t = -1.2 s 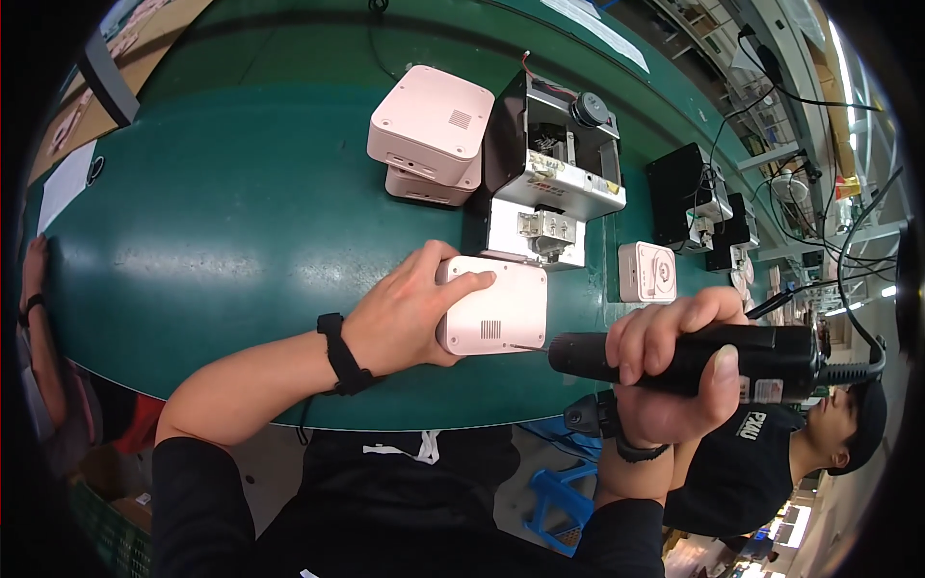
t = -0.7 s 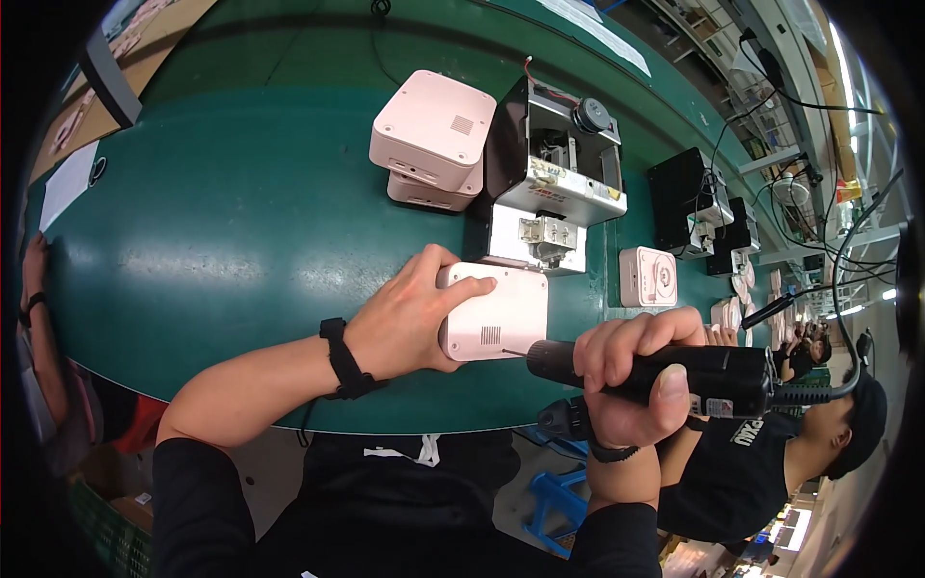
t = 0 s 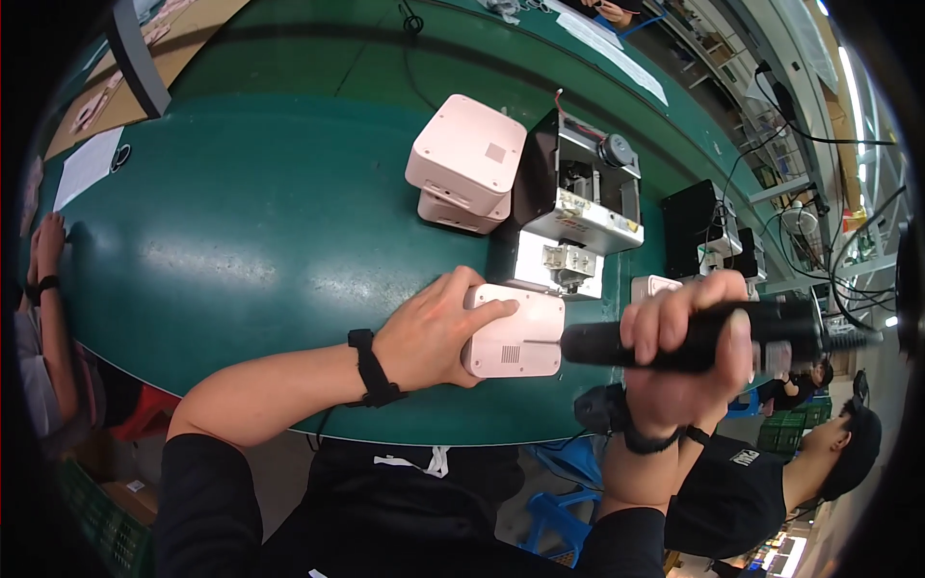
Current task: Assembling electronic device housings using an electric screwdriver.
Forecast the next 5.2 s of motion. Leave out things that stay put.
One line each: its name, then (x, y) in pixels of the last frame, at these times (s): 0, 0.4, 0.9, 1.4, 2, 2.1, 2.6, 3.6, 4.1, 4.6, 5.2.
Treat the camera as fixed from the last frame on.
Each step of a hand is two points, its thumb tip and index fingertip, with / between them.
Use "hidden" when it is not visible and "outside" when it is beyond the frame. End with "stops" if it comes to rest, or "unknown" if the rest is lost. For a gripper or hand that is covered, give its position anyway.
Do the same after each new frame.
black electric screwdriver: (694, 338) (715, 275) (655, 383) (607, 436) (846, 406) (831, 397) (735, 337) (729, 371) (724, 371) (709, 331) (662, 300)
small round black speaker with wire: (617, 150) (617, 150) (617, 150) (617, 150) (617, 150) (617, 150) (617, 150) (650, 197) hidden hidden hidden
left hand: (471, 370)/(508, 304) (473, 370)/(509, 306) (472, 367)/(512, 303) (472, 368)/(510, 306) (465, 380)/(503, 312) (459, 374)/(497, 301) (584, 170)/(606, 152) (636, 185)/(635, 179) (655, 163)/(652, 157) (601, 156)/(593, 141) (536, 157)/(533, 111)
right hand: (747, 309)/(703, 289) (761, 240)/(729, 224) (747, 380)/(694, 334) (604, 444)/(608, 372) (747, 454)/(721, 401) (765, 437)/(746, 396) (702, 369)/(690, 360) (697, 385)/(687, 376) (699, 367)/(692, 362) (662, 319)/(661, 321) (636, 303)/(653, 294)

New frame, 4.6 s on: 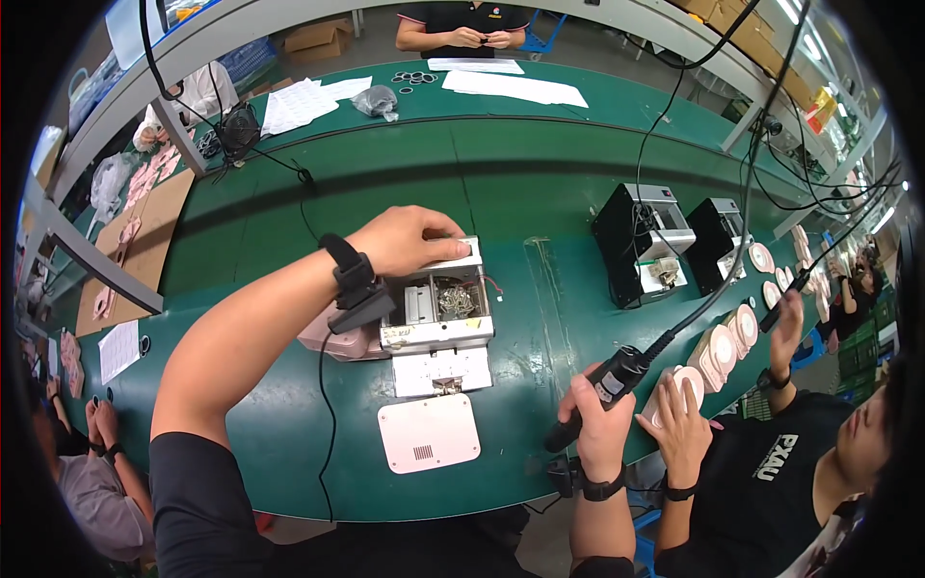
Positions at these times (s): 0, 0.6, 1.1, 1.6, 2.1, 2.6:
black electric screwdriver: (596, 399) (570, 362) (544, 379) stops
left hand: (455, 251)/(456, 232) (343, 324)/(335, 281) (403, 480)/(392, 404) (392, 476)/(379, 392) (392, 472)/(385, 399) (383, 451)/(369, 389)
right hand: (575, 381)/(580, 381) (568, 360)/(590, 342) (513, 457)/(521, 450) (502, 334)/(508, 340) (491, 267)/(517, 277) (473, 234)/(499, 257)

